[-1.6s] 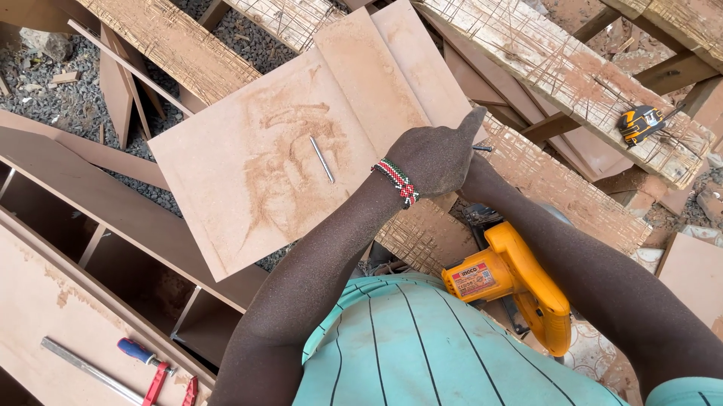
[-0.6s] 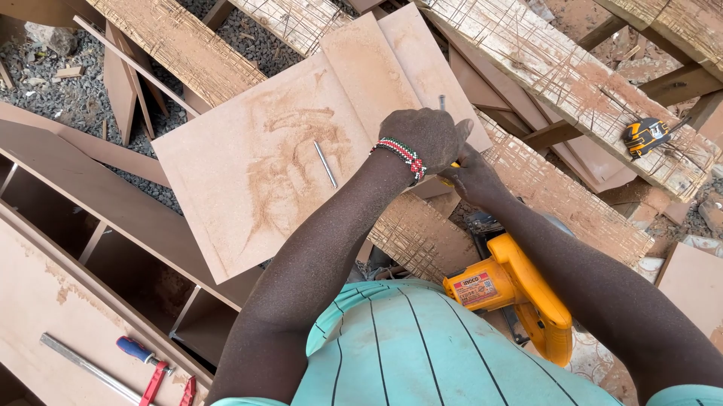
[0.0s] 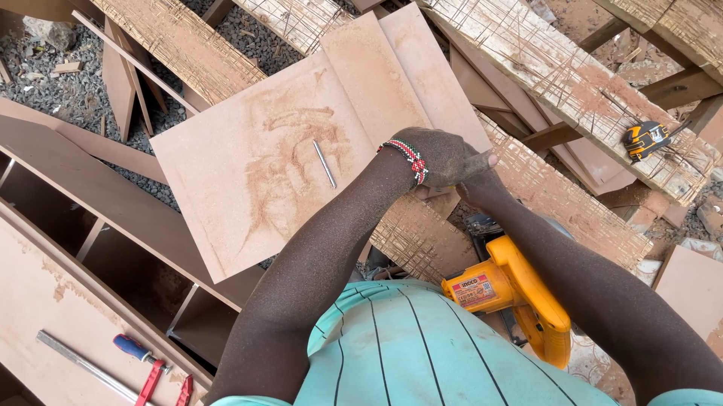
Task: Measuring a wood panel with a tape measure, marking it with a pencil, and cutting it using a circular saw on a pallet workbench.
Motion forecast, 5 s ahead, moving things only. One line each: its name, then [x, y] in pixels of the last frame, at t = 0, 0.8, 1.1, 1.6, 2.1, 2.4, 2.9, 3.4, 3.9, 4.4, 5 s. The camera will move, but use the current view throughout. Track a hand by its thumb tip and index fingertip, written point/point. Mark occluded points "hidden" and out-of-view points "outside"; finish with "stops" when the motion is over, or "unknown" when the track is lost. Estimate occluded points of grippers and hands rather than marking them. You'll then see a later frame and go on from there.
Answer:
yellow C-clamp: [451, 176] [451, 182] [452, 166] [446, 157] [451, 172] [450, 177] stops
silver pencil: [324, 164] [324, 164] [324, 164] [324, 164] [324, 164] [324, 164] [324, 164] [336, 162] [496, 181] [477, 184] [514, 178]
large dusty wood panel: [272, 168] [272, 168] [272, 168] [272, 168] [272, 168] [272, 168] [272, 168] [281, 165] [281, 218] [276, 253] [277, 251]
left hand: [494, 155]/[463, 164] [492, 145]/[473, 151] [449, 180]/[441, 164] [406, 117]/[426, 112] [523, 101]/[491, 120] [531, 168]/[504, 146] [203, 206]/[171, 222] [202, 218]/[219, 237] [199, 293]/[222, 323] [206, 349]/[242, 366] [215, 343]/[247, 349]
right hand: [434, 166]/[436, 160] [439, 173]/[439, 165] [433, 163]/[443, 162] [436, 168]/[441, 159] [437, 171]/[435, 160] [447, 172]/[443, 162] [436, 214]/[466, 209] [332, 169]/[343, 160] [481, 193]/[481, 184] [477, 197]/[469, 178] [556, 181]/[557, 182]

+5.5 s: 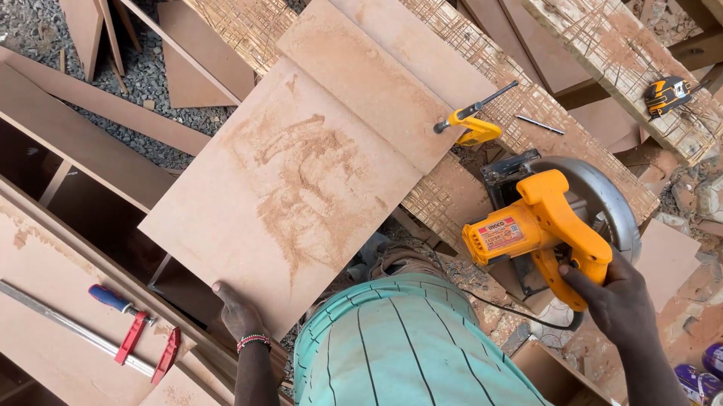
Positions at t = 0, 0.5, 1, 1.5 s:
yellow circular saw: [556, 223] [511, 255] [452, 246] [443, 236]
right hand: [564, 268]/[567, 251] [532, 318]/[527, 304] [469, 293]/[470, 287] [461, 288]/[461, 285]

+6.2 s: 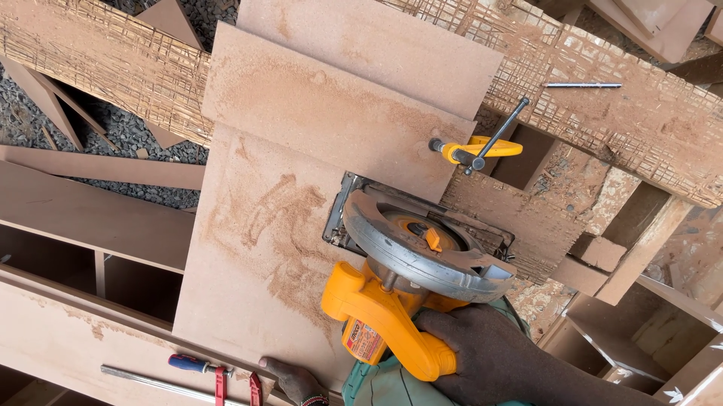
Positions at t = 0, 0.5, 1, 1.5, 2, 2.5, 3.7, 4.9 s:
yellow circular saw: [407, 276] [400, 273] [400, 271] [401, 269] [392, 262] [387, 260] [384, 254] [288, 237]
large dusty wood panel: hidden hidden hidden [279, 240] [273, 238] [266, 239] [272, 249] [269, 268]
right hand: [419, 374]/[410, 339] [413, 367]/[410, 339] [412, 365]/[406, 330] [417, 360]/[404, 330] [412, 359]/[398, 322] [409, 350]/[392, 315] [418, 340]/[412, 312] [326, 305]/[318, 292]

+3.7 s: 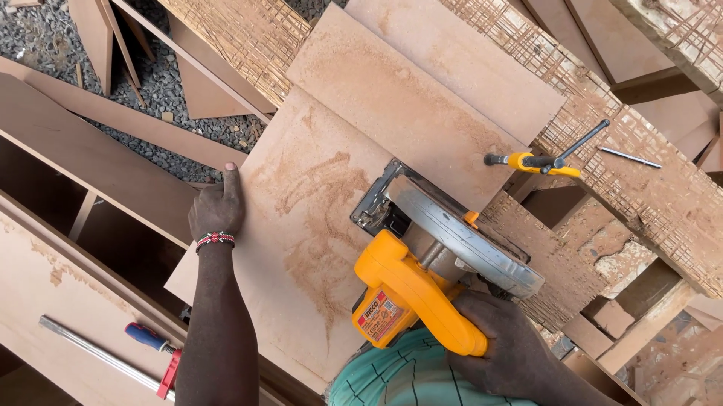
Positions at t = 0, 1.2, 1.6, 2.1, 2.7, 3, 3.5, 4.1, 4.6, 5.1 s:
yellow circular saw: [427, 261] [354, 213] [320, 194] [295, 167] [272, 146] [257, 136] [221, 137] [443, 399] [652, 326] [629, 282]
large dusty wood panel: [299, 235] [290, 246] [296, 250] [305, 263] [305, 262] [304, 263] [293, 280] [257, 321] [286, 322] [267, 323]
left hand: [232, 166]/[229, 213] [232, 168]/[223, 213] [234, 168]/[226, 215] [235, 193]/[239, 205] [232, 184]/[236, 209] [235, 188]/[238, 217] [218, 180]/[223, 222] [184, 198]/[198, 247] [162, 215]/[175, 271] [116, 253]/[138, 313]
right hand: [444, 353]/[443, 324] [371, 288]/[369, 272] [333, 264]/[332, 241] [291, 234]/[293, 207] [267, 213]/[270, 185] [248, 199]/[251, 175] [195, 199]/[212, 180] outside [687, 366]/[688, 320] [657, 332]/[673, 298]

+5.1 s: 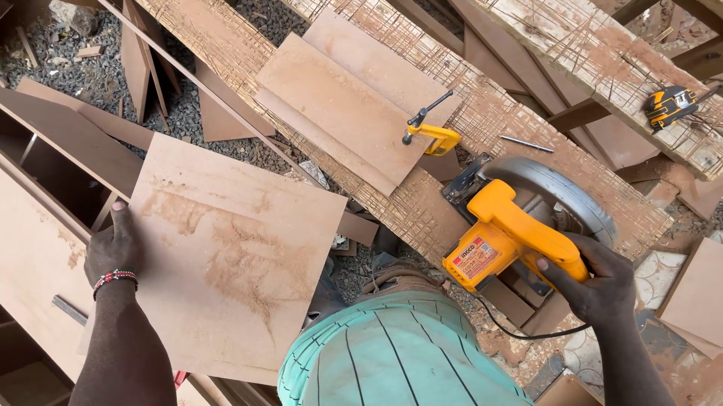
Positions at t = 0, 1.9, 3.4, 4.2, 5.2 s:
yellow C-clamp: [438, 135] [438, 135] [438, 135] [466, 130] [638, 17]
yellow circular saw: [522, 226] [539, 212] stops
large dusty wood panel: [226, 259] outside [182, 376] stops
left hand: [116, 201]/[128, 255] outside [364, 118]/[321, 73] [415, 149]/[434, 105] [396, 165]/[389, 126]
right hand: [541, 263]/[555, 236] [509, 31]/[524, 51] [480, 111]/[438, 96] [460, 136]/[473, 151] outside/[614, 3]

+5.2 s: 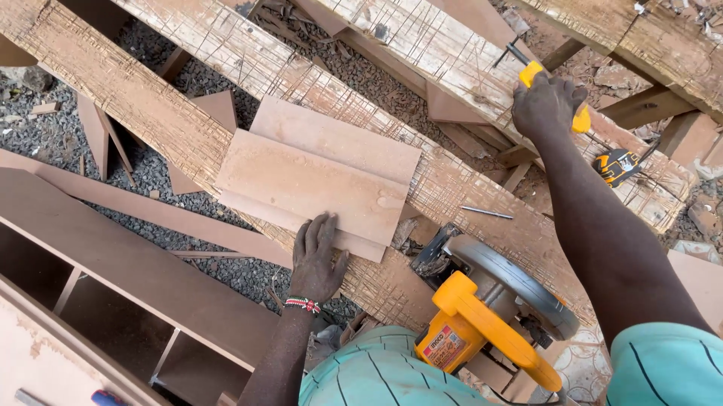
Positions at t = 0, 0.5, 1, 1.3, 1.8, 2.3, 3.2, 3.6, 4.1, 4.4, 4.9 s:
yellow C-clamp: [556, 99] [525, 118] stops
narrow rectangular wood board: [312, 186] [300, 188] [345, 93] [414, 33] [402, 91] [402, 91] [402, 91] [402, 91] [427, 65] [428, 57] [217, 332]
small squarish wood panel: [330, 147] [330, 147] [307, 180] [312, 178] [317, 183] [204, 339] hidden hidden hidden hidden hidden
left hand: [345, 254]/[335, 216] [314, 242]/[277, 230] [333, 227]/[281, 218] [344, 232]/[286, 218] [306, 222]/[260, 228] [181, 377]/[187, 360] [226, 307]/[240, 299] [295, 280]/[299, 288] [380, 271]/[333, 219] [380, 268]/[333, 216] [343, 260]/[320, 230]
right hand: [519, 82]/[536, 81] [358, 249]/[360, 176] [380, 158]/[409, 110] [424, 113]/[458, 81] [360, 168]/[386, 146] [261, 317]/[281, 290] [335, 322]/[339, 314] [306, 378]/[307, 355] [426, 129]/[476, 88] [418, 108]/[460, 85] [369, 391]/[339, 342]

